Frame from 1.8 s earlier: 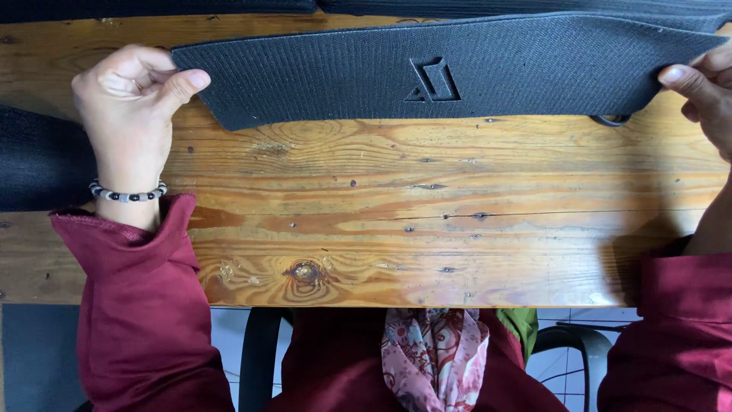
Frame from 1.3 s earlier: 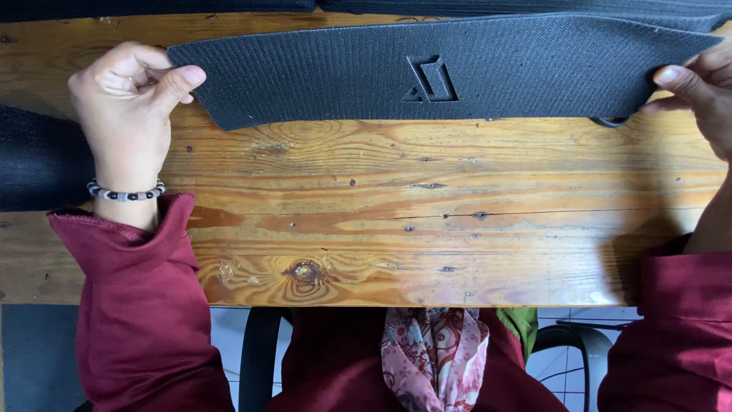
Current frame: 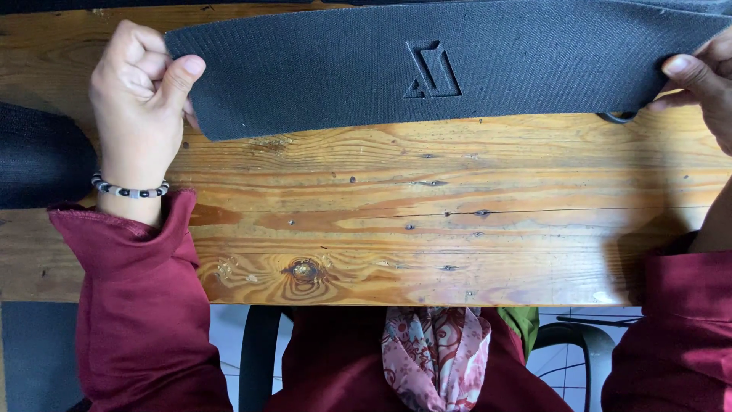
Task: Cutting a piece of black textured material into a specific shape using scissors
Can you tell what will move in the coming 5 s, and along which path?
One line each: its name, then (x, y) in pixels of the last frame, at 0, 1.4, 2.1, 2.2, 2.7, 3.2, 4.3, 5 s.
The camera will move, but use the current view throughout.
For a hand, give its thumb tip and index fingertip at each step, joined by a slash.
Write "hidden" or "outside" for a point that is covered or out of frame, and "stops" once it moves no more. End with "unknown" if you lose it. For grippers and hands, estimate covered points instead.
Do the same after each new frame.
black textured strip with logo: (435, 63) (433, 67) (431, 72) (430, 72) (398, 107) (385, 136) (385, 208) (356, 204)
left hand: (197, 52)/(165, 68) (208, 65)/(175, 73) (201, 63)/(170, 75) (202, 63)/(171, 76) (183, 103)/(162, 116) (175, 148)/(157, 156) (489, 120)/(468, 99) (436, 104)/(419, 122)
right hand: (673, 61)/(680, 71) (664, 68)/(678, 73) (664, 72)/(675, 79) (663, 71)/(672, 77) (614, 90)/(629, 115) (592, 102)/(619, 130) (507, 143)/(542, 166) (462, 146)/(485, 163)

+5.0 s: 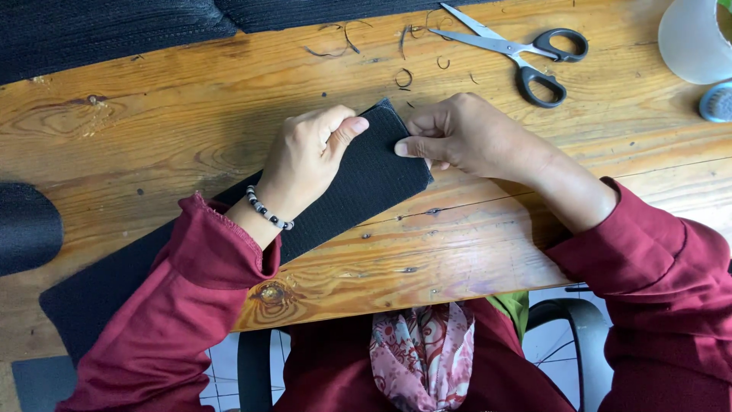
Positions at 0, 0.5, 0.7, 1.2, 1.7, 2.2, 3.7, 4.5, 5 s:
black textured strip with logo: (304, 225) (305, 221) (304, 223) (300, 222) (293, 220) (290, 216) (284, 208) (278, 204) (272, 204)
left hand: (362, 117)/(354, 135) (369, 120)/(346, 135) (368, 123)/(346, 131) (375, 131)/(340, 121) (349, 108)/(333, 109) (334, 90)/(338, 76) (357, 144)/(355, 104) (347, 133)/(343, 97) (338, 125)/(332, 90)
right hand: (403, 150)/(427, 164) (399, 146)/(427, 158) (405, 158)/(433, 162) (397, 157)/(405, 165) (398, 150)/(397, 150) (395, 139)/(405, 150) (394, 133)/(391, 135) (401, 129)/(399, 149) (395, 124)/(389, 129)

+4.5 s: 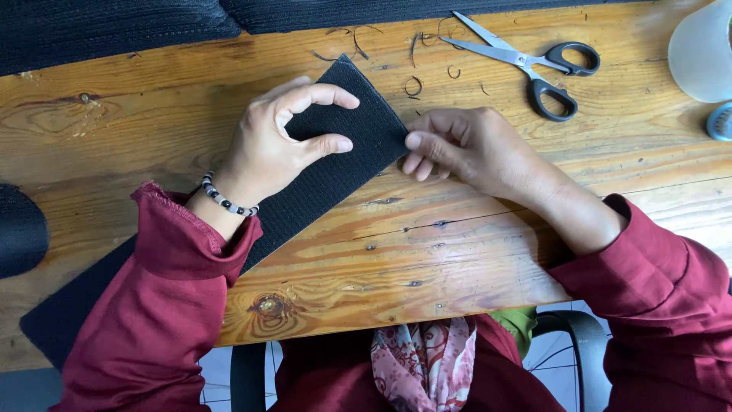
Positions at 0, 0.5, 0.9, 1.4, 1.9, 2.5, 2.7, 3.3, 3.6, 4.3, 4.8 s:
black textured strip with logo: (280, 214) (274, 214) (272, 213) (271, 214) (271, 214) (270, 213) (267, 212) (263, 213) stops
black-handled scissors: (524, 61) (524, 61) (524, 61) (524, 61) (522, 63) (524, 56) (503, 87) (444, 150) (434, 155) (428, 149) (425, 151)
left hand: (354, 142)/(351, 105) (344, 133)/(341, 97) (346, 132)/(340, 99) (343, 128)/(336, 97) (344, 126)/(338, 95) (343, 127)/(335, 92) (339, 124)/(331, 91) stops
right hand: (410, 140)/(406, 159) (404, 135)/(397, 139) (531, 70)/(525, 63) (550, 101)/(571, 42) (540, 96)/(570, 62) (560, 83)/(563, 62) (532, 130)/(522, 103) (479, 205)/(471, 184) (474, 201)/(459, 191) (452, 201)/(457, 188) (456, 191)/(455, 191)

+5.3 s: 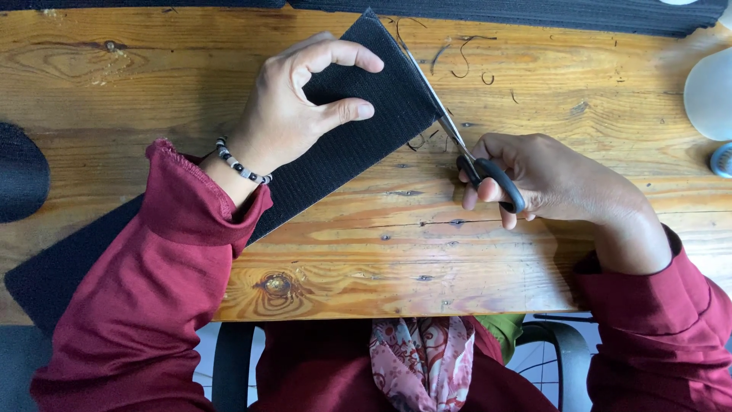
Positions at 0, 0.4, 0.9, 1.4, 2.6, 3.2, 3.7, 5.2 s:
right hand: (474, 200)/(476, 188) (479, 200)/(475, 188) (469, 193)/(474, 188) (468, 196)/(470, 185) (465, 194)/(468, 181) (501, 199)/(473, 178) (478, 186)/(468, 176) (464, 202)/(470, 166)

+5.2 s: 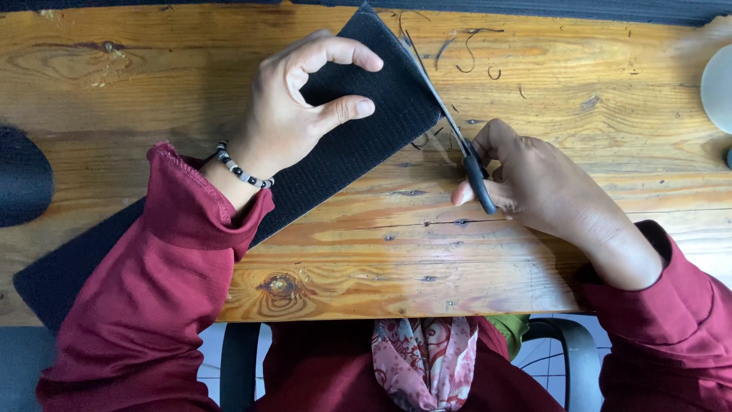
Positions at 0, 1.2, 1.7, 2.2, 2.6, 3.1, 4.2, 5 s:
left hand: (376, 102)/(370, 68) (373, 102)/(371, 74) (373, 102)/(373, 74) (370, 93)/(372, 77) (369, 93)/(371, 79) (372, 94)/(371, 82) (378, 102)/(380, 90) (377, 99)/(377, 85)
right hand: (469, 203)/(476, 165) (445, 196)/(482, 163) (444, 196)/(478, 161) (442, 195)/(481, 162) (442, 194)/(480, 162) (441, 195)/(480, 162) (443, 200)/(480, 161) (442, 193)/(485, 162)

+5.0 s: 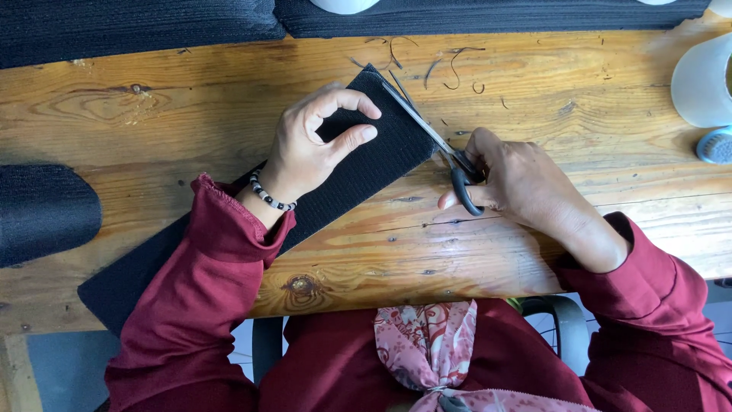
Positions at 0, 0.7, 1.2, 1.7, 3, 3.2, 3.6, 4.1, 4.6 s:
black textured strip with logo: (310, 208) (313, 214) (313, 213) (313, 214) (318, 218) stops
left hand: (374, 126)/(374, 114) (381, 134)/(383, 125) (382, 133)/(382, 122) (382, 133)/(384, 120) (381, 127)/(393, 130) (381, 125)/(393, 129) (380, 124)/(390, 128) (387, 131)/(399, 136) (387, 129)/(399, 134)

